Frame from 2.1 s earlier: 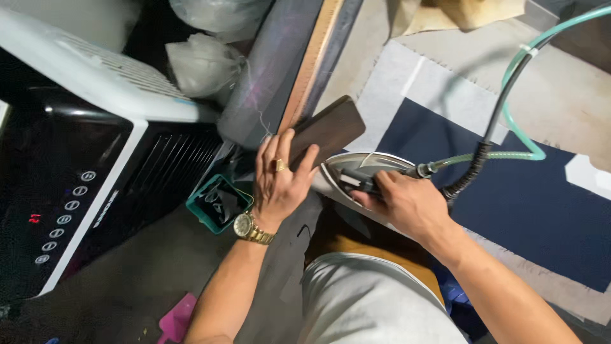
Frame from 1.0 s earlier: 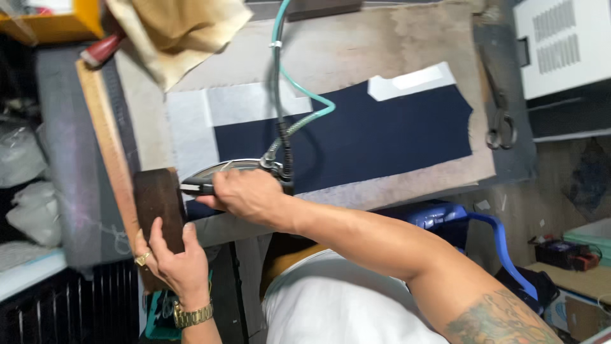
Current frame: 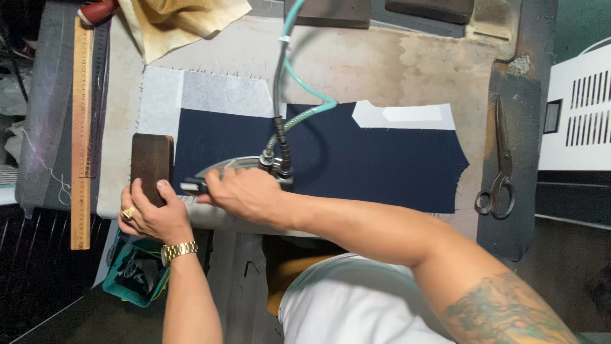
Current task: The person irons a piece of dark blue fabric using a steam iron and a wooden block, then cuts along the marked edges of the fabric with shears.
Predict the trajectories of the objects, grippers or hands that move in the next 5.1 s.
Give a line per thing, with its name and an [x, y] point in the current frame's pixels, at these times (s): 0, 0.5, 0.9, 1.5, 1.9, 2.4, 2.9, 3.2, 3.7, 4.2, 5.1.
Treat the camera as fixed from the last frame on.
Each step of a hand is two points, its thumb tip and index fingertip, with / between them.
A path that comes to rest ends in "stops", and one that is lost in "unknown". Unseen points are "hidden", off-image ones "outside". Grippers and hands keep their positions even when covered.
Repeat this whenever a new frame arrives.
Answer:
steam iron: [232, 180] [328, 139] [383, 144] [297, 188] [359, 179] [446, 195] [355, 168] [348, 131] [432, 158] [431, 171] [466, 143]
right hand: [204, 197]/[220, 174] [304, 119]/[327, 118] [373, 130]/[391, 128] [275, 222]/[288, 197] [330, 194]/[355, 180] [440, 199]/[451, 198] [338, 182]/[352, 166] [328, 110]/[347, 109] [429, 133]/[442, 146] [418, 177]/[424, 176] [457, 112]/[474, 135]

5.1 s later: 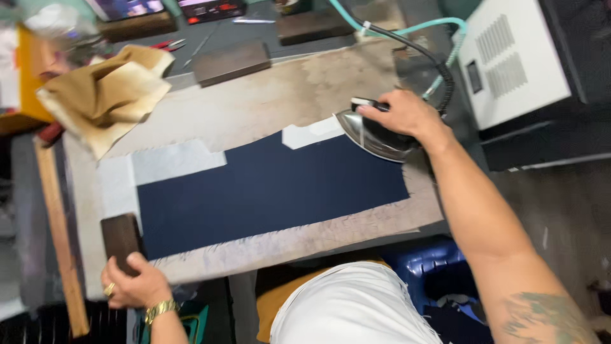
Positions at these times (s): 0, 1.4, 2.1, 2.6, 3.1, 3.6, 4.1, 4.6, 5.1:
steam iron: [379, 132] [112, 180] [176, 166] [164, 233] [207, 158] [235, 233] [247, 157] [250, 223] [266, 193]
dark wooden block: [123, 244] [76, 271] [99, 242] [106, 238] [152, 229] [161, 236] [159, 236] [157, 237] [164, 233]
left hand: [131, 256]/[115, 259] [99, 281]/[70, 280] [116, 258]/[89, 251] [124, 255]/[100, 247] [168, 249]/[145, 239] [185, 244]/[158, 244] [177, 245]/[160, 245] [177, 247]/[159, 248] [184, 242]/[164, 242]
right hand: [358, 109]/[385, 123] [84, 173]/[111, 160] [154, 151]/[187, 153] [138, 254]/[170, 235] [185, 140]/[214, 139] [222, 258]/[239, 236] [221, 143]/[248, 135] [243, 232]/[265, 212] [248, 190]/[269, 178]

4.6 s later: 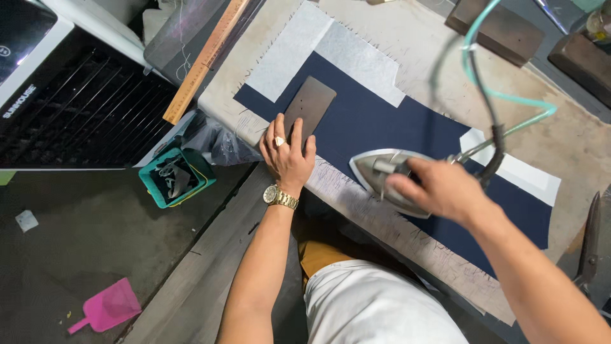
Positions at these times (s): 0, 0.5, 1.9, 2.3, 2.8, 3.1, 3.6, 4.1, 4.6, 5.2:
steam iron: [396, 180] [439, 169] [532, 194] [554, 218] [550, 264] [583, 238] [603, 211] outside outside [597, 185]
dark wooden block: [306, 111] [305, 113] [300, 111] [299, 110] [301, 111] [301, 112] [298, 110] [397, 175] [515, 173] [305, 37]
left hand: [311, 135]/[299, 121] [313, 135]/[303, 120] [308, 135]/[301, 122] [308, 135]/[301, 121] [310, 136]/[302, 122] [309, 135]/[301, 122] [309, 135]/[301, 117] [396, 198]/[403, 175] [500, 192]/[513, 172] [316, 64]/[304, 42]
right hand: [390, 182]/[413, 184] [423, 153]/[440, 160] [517, 159]/[523, 177] [517, 200]/[531, 214] [523, 247]/[525, 254] [570, 206]/[570, 229] [594, 175]/[597, 201] [609, 167]/[610, 190] outside outside/[599, 181]

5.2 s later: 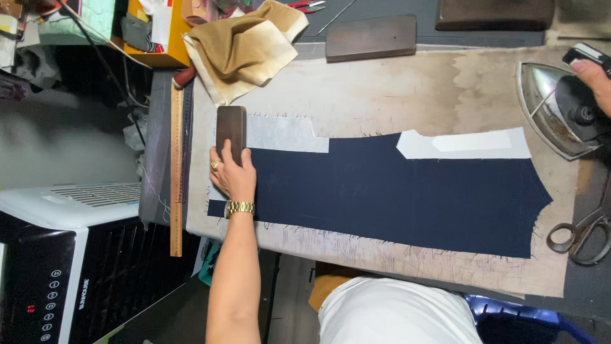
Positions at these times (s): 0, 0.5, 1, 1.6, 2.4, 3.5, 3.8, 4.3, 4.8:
steam iron: [563, 107] [605, 66] [603, 53] [601, 36] [601, 36] [601, 36] [601, 36] [601, 36] hidden
dark wooden block: [231, 136] [207, 163] [217, 133] [205, 112] [205, 112] [207, 95] [209, 96] hidden hidden
dark blue fabric piece: [372, 191] [372, 191] [372, 191] [365, 193] [347, 171] [331, 180] [346, 168] stops
large metal shears: [594, 220] [594, 220] [594, 220] [594, 220] [594, 220] [594, 220] [594, 220] outside [610, 215]
left hand: [247, 153]/[230, 143] [221, 179]/[203, 172] [229, 149]/[214, 133] [232, 140]/[229, 139] [216, 207]/[223, 194] [202, 118]/[205, 99] [252, 141]/[251, 127] [343, 174]/[348, 165] [524, 341]/[533, 337]
right hand: [569, 60]/[569, 96] outside unknown

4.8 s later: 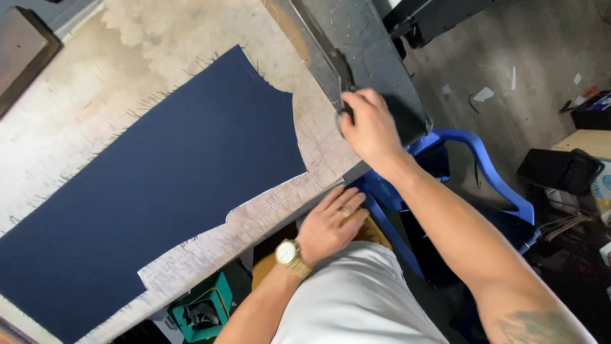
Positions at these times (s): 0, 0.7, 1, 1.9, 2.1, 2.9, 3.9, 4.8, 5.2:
dark blue fabric piece: [153, 196] [185, 168] [186, 165] [190, 165] [187, 169] [182, 172] [177, 180] stops
large metal shears: [336, 67] [328, 227] [333, 220] [347, 107] [340, 95] [345, 97] [362, 133] [371, 254] [346, 240]
left hand: [360, 217]/[363, 209] [293, 183]/[290, 168] [288, 176]/[297, 170] [285, 184]/[285, 184] [284, 183]/[283, 183] [284, 183]/[283, 182] [292, 192]/[291, 182] [288, 185]/[288, 169] [289, 190]/[287, 182]
right hand: [341, 118]/[343, 99] [343, 274]/[345, 280] [337, 262]/[333, 257] [338, 152]/[352, 136] [343, 150]/[342, 139] [328, 176]/[329, 178] [363, 187]/[365, 168] [377, 290]/[370, 288] [354, 273]/[353, 280]

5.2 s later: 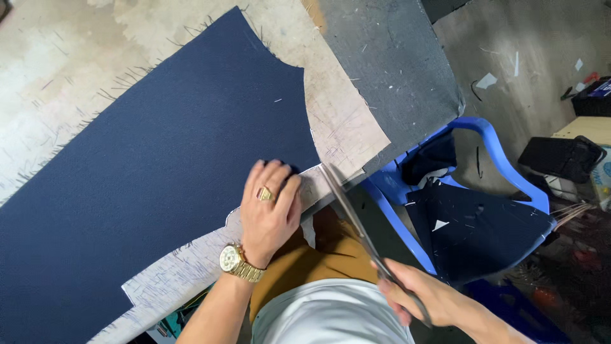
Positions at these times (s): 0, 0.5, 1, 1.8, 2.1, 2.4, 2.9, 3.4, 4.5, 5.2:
dark blue fabric piece: [162, 177] [164, 171] [169, 162] [173, 159] [173, 159] [172, 160] [175, 157] [172, 160] [134, 163] [131, 161]
large metal shears: [368, 244] [353, 235] [344, 230] [342, 231] [342, 231] [343, 231] [338, 221] [354, 210] [470, 104] [398, 115]
left hand: [300, 188]/[299, 178] [298, 175]/[309, 166] [299, 174]/[309, 167] [298, 175]/[309, 166] [298, 175]/[310, 166] [298, 175]/[310, 166] [300, 174]/[311, 166] [305, 167]/[304, 159] [365, 137]/[365, 98] [311, 100]/[280, 82]
right hand: [377, 282]/[375, 288] [349, 273]/[349, 262] [336, 268]/[348, 275] [334, 268]/[345, 275] [334, 268]/[343, 272] [333, 268]/[341, 270] [328, 259]/[334, 258] [340, 250]/[338, 250] [472, 147]/[458, 131] [433, 135]/[431, 150]

